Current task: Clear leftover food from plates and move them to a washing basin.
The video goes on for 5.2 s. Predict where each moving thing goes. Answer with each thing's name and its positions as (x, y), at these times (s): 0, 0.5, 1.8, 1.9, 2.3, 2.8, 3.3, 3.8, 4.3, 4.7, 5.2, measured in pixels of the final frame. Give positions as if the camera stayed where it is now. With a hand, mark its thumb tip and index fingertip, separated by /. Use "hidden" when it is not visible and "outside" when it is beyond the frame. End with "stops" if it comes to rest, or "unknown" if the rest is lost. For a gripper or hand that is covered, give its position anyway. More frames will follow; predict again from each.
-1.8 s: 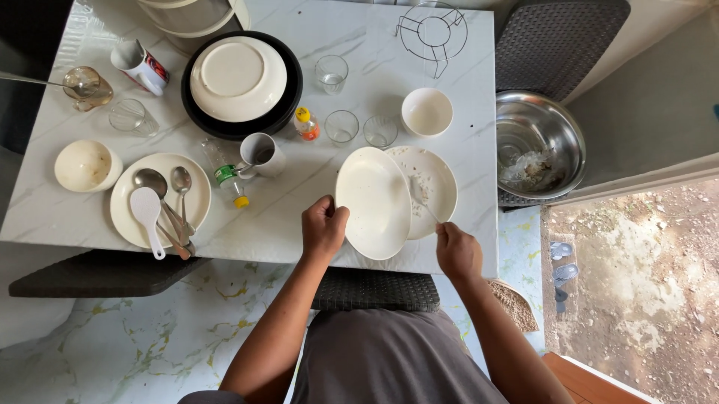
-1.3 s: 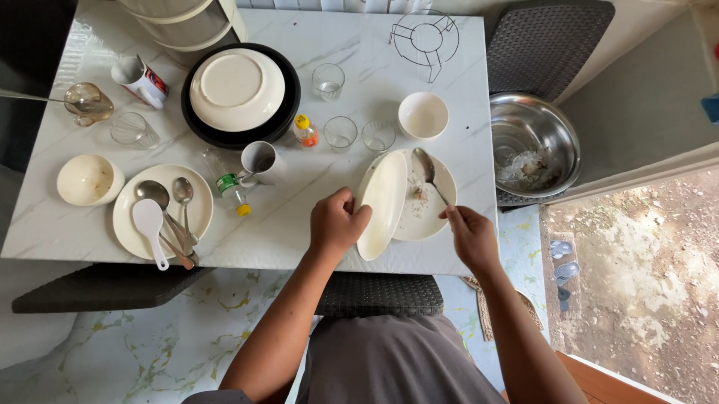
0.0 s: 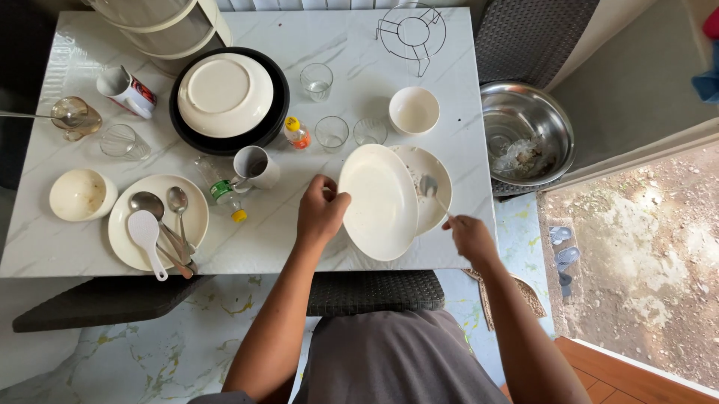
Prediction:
white plate: (379, 202) (358, 195) (350, 210) (347, 207) (335, 203) (327, 202) (305, 205) (309, 212) (347, 227) (393, 220) (358, 223)
metal spoon: (437, 200) (418, 212) (410, 206) (416, 205) (406, 215) (408, 211) (391, 214) (381, 198) (409, 197) (446, 207) (428, 202)
left hand: (345, 196)/(337, 193) (327, 207)/(325, 185) (328, 230)/(320, 209) (326, 229)/(317, 207) (315, 227)/(305, 206) (311, 228)/(299, 204) (291, 232)/(279, 210) (296, 238)/(287, 218) (319, 242)/(322, 226) (360, 235)/(360, 220) (344, 259)/(332, 246)
right hand: (452, 219)/(445, 231) (433, 233)/(422, 247) (427, 231)/(427, 222) (434, 230)/(433, 225) (423, 235)/(424, 232) (422, 228)/(425, 229) (411, 229)/(411, 226) (390, 219)/(388, 227) (410, 220)/(409, 221) (451, 231)/(449, 233) (444, 222)/(441, 229)

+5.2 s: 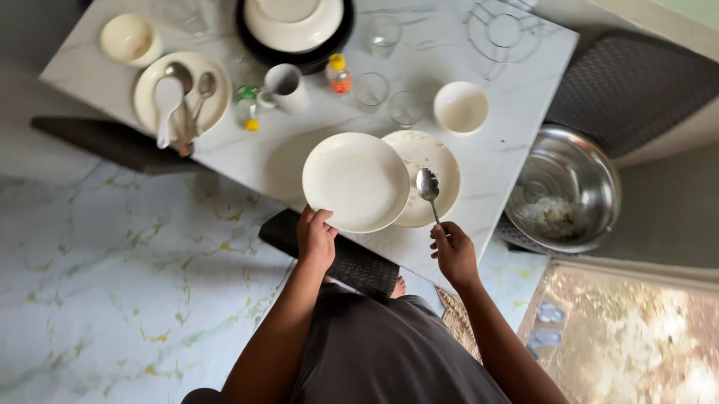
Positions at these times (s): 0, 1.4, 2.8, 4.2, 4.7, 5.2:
white plate: (356, 183) (306, 161) (315, 172) stops
metal spoon: (433, 202) (338, 181) (260, 170) (167, 100) (182, 96) (298, 180)
small cream bowl: (130, 40) (130, 40) (130, 40) (103, 52) (129, 80) (259, 162)
left hand: (329, 212)/(324, 196) (269, 182)/(274, 180) (194, 190)/(184, 179) (117, 77)/(120, 82) (129, 101)/(141, 96) (255, 162)/(271, 151)
right hand: (436, 227)/(431, 233) (341, 200)/(342, 210) (271, 193)/(269, 197) (169, 118)/(169, 122) (178, 120)/(182, 127) (290, 209)/(292, 210)

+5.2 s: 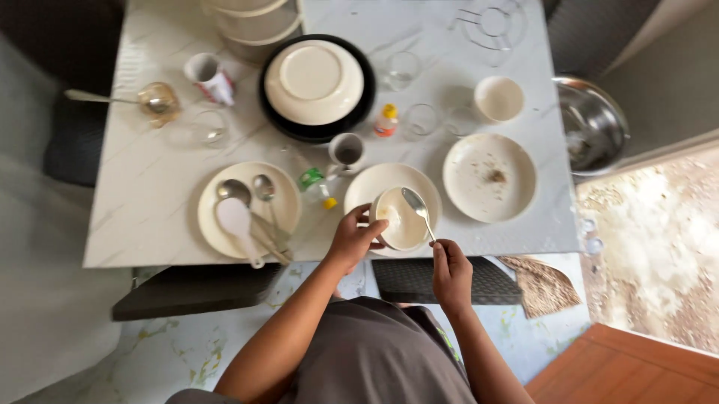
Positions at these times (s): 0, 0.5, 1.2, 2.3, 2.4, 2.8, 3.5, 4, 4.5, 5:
metal spoon: (424, 218) (492, 206) (512, 206) (517, 192) (533, 188) (512, 188) (530, 188) (526, 191) (523, 184) (459, 179)
small cream bowl: (401, 219) (482, 176) (523, 169) (507, 169) (504, 168) (506, 172) (497, 168) (491, 166) (481, 171) (429, 179)
left hand: (385, 222)/(376, 206) (477, 193)/(457, 159) (508, 193)/(510, 155) (508, 186)/(483, 155) (506, 183)/(479, 154) (508, 183)/(479, 157) (499, 188)/(479, 154) (494, 185)/(473, 154) (474, 176)/(446, 161) (413, 184)/(400, 179)
right hand: (438, 245)/(432, 246) (507, 224)/(505, 222) (525, 222)/(519, 222) (534, 212)/(528, 214) (546, 211)/(540, 212) (527, 203)/(522, 203) (546, 207)/(541, 207) (543, 211)/(538, 212) (527, 203)/(532, 223) (468, 195)/(475, 219)

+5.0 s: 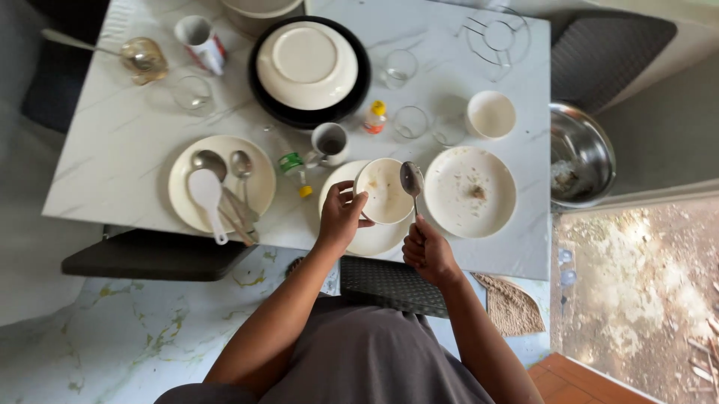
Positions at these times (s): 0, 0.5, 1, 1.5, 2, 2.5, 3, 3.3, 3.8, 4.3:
metal spoon: (415, 196) (299, 193) (200, 200) (150, 200) (143, 196) (152, 198) (194, 197) (235, 201) (316, 213) (384, 235)
small cream bowl: (384, 191) (253, 208) (138, 223) (105, 216) (106, 206) (117, 203) stops
left hand: (365, 193)/(357, 185) (240, 215)/(238, 206) (139, 239)/(145, 233) (112, 233)/(123, 233) (119, 221)/(125, 222) (153, 231)/(142, 236) (190, 219)/(172, 214) (223, 217)/(213, 209) (295, 221)/(277, 210) (352, 238)/(331, 225)
right hand: (421, 215)/(423, 241) (310, 210)/(318, 236) (217, 216)/(228, 237) (161, 217)/(178, 228) (153, 213)/(167, 224) (162, 215)/(177, 226) (201, 220)/(215, 233) (238, 225)/(251, 238) (318, 237)/(326, 251) (381, 258)/(389, 272)

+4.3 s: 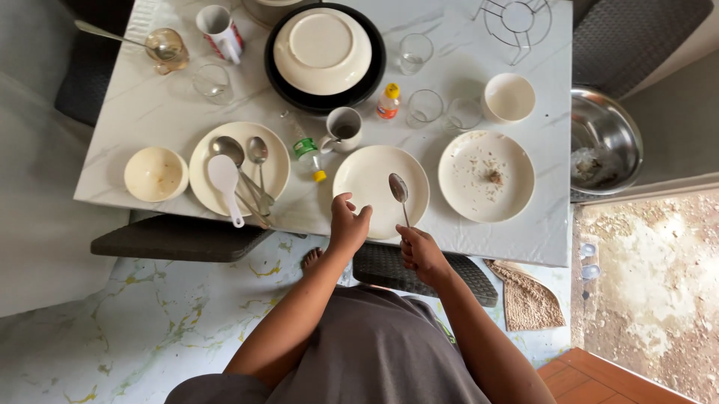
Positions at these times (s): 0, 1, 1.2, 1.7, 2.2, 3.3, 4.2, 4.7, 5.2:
metal spoon: (402, 203) (446, 228) (447, 232) (456, 236) (432, 211) (329, 191) (263, 179) (264, 181) (267, 190)
left hand: (370, 208)/(349, 196) (418, 230)/(412, 221) (416, 234)/(411, 225) (414, 232)/(408, 224) (391, 220)/(383, 214) (329, 214)/(316, 213) (269, 226)/(259, 221) (278, 231)/(270, 228) (317, 221)/(319, 226)
right hand: (400, 226)/(407, 239) (434, 249)/(435, 265) (432, 252)/(431, 267) (442, 256)/(438, 270) (431, 236)/(430, 254) (336, 210)/(340, 226) (258, 202)/(268, 210) (266, 207)/(274, 214) (323, 209)/(326, 214)

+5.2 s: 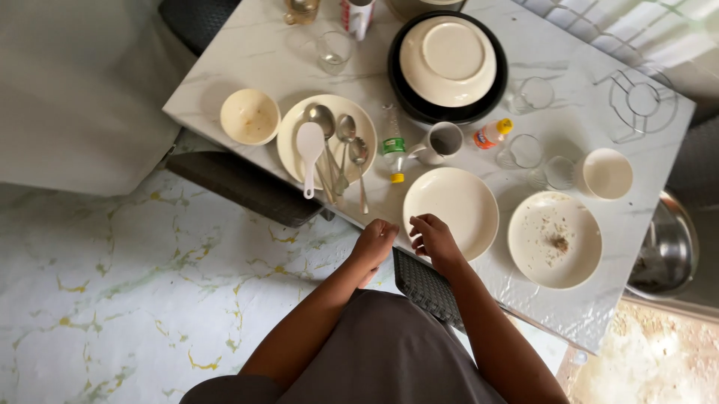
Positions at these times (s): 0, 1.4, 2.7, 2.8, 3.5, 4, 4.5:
white plate: (451, 215) (452, 222) (615, 364) (626, 379) (686, 377) outside outside
left hand: (397, 227)/(392, 231) (415, 238)/(408, 221) (566, 372)/(562, 351) (578, 384)/(572, 362) (641, 375)/(637, 357) (717, 322)/(708, 308) (706, 273)/(691, 261)
right hand: (414, 219)/(410, 224) (457, 264)/(453, 269) outside outside outside outside outside/(715, 304)

